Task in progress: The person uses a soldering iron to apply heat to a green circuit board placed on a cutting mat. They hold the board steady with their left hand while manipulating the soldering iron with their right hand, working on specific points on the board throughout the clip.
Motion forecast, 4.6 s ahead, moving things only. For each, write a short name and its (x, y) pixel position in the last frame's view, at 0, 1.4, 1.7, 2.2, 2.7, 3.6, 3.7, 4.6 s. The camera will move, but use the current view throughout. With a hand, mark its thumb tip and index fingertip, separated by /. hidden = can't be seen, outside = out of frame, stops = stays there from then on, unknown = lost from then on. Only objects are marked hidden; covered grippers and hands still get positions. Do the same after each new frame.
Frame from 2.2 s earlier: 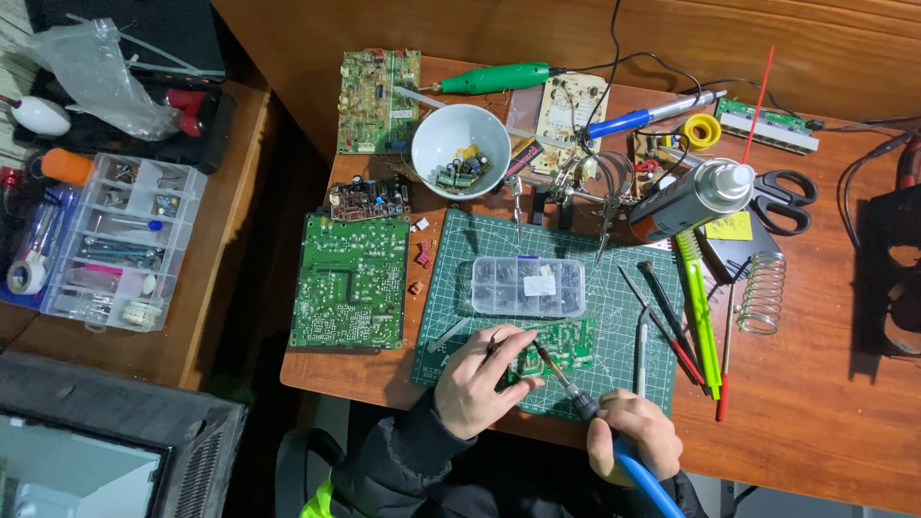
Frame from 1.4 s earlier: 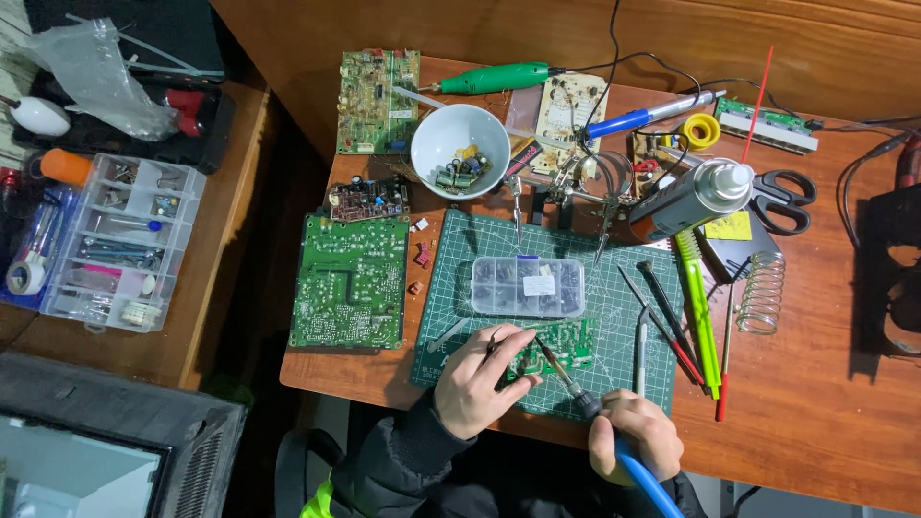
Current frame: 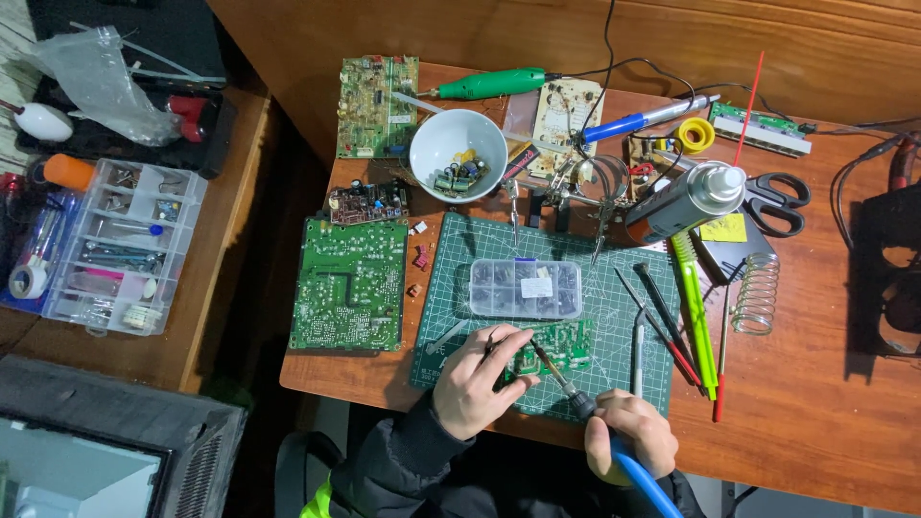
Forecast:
right hand: (594, 418)/(598, 419) (601, 413)/(603, 420) (604, 410)/(607, 419) (592, 406)/(597, 416) (595, 408)/(600, 418) (603, 406)/(606, 416) (600, 404)/(603, 415) (612, 407)/(612, 421)

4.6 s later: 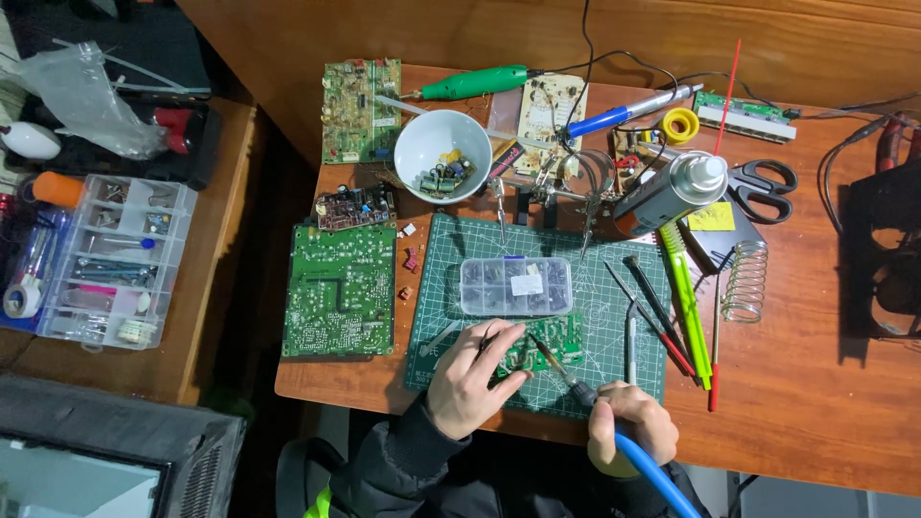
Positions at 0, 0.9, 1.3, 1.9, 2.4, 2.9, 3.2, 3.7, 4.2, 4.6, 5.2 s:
blue-handled soldering iron with dark collar: (602, 411) (598, 415) (595, 415) (609, 420) (619, 424) (619, 427) (605, 420) (586, 412) stops
thin black tweezers: (486, 341) (482, 337) (482, 336) (480, 334) (476, 331) (462, 342) (466, 323) (476, 322) stops
left hand: (524, 366)/(518, 328) (524, 369)/(516, 325) (523, 370)/(515, 324) (520, 367)/(512, 323) (520, 364)/(507, 325) (512, 367)/(501, 344) (512, 362)/(493, 320) (517, 365)/(496, 318) stops
right hand: (603, 402)/(604, 416) (598, 405)/(601, 420) (594, 403)/(597, 418) (610, 411)/(616, 417) (613, 406)/(617, 410) (613, 407)/(617, 415) (592, 400)/(596, 409) (578, 400)/(582, 410) (581, 401)/(584, 410) (574, 403)/(579, 412) (584, 407)/(587, 417)

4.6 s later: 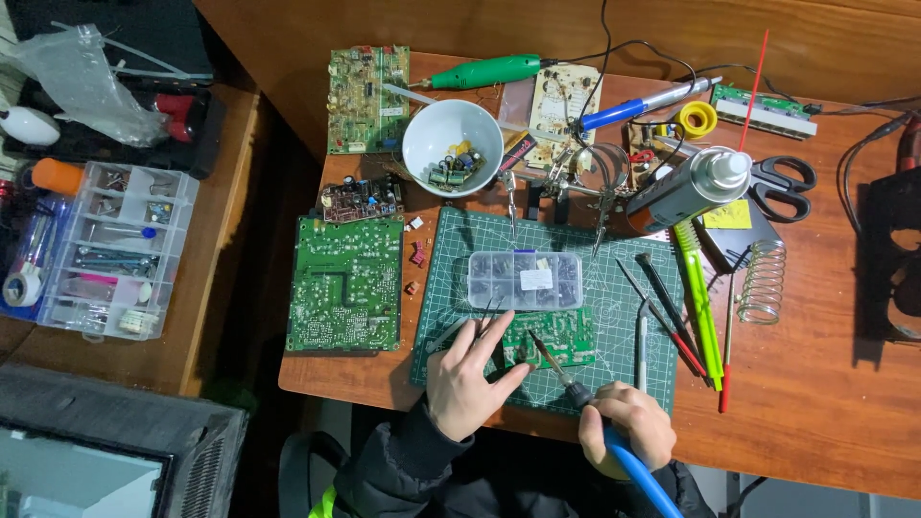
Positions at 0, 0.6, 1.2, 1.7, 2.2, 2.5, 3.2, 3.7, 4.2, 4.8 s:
right hand: (585, 402)/(590, 410) (596, 406)/(599, 416) (600, 407)/(600, 419) stops

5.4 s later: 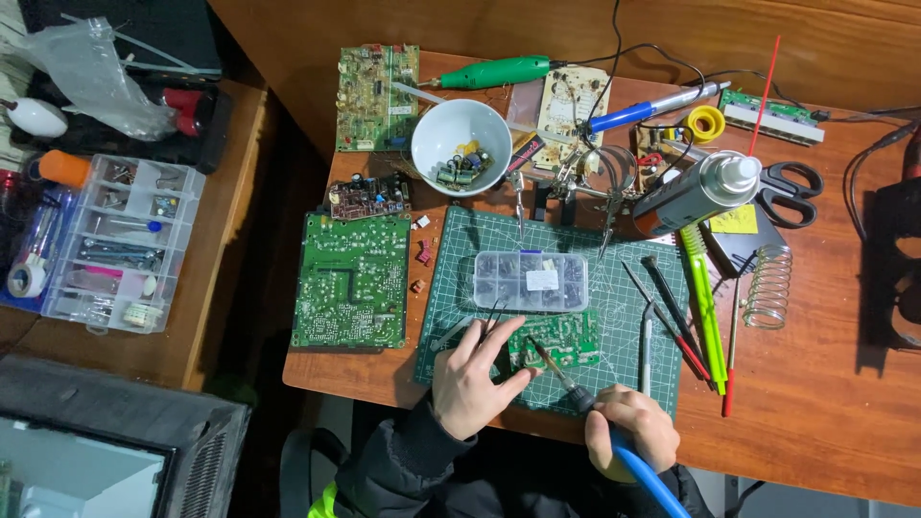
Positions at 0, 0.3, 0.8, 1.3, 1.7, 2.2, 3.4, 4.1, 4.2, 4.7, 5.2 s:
blue-handled soldering iron with dark collar: (597, 417) (597, 418) (600, 417) (594, 414) (592, 414) (592, 414) (597, 416) (598, 419) (598, 419) (606, 419) (620, 424)
right hand: (597, 406)/(600, 416) (592, 408)/(596, 416) (603, 408)/(605, 419) (593, 407)/(597, 415) (590, 410)/(595, 415) (589, 408)/(593, 413) (597, 408)/(599, 418) (594, 407)/(597, 415) (598, 406)/(601, 415) (609, 418)/(611, 424) (620, 413)/(624, 425)

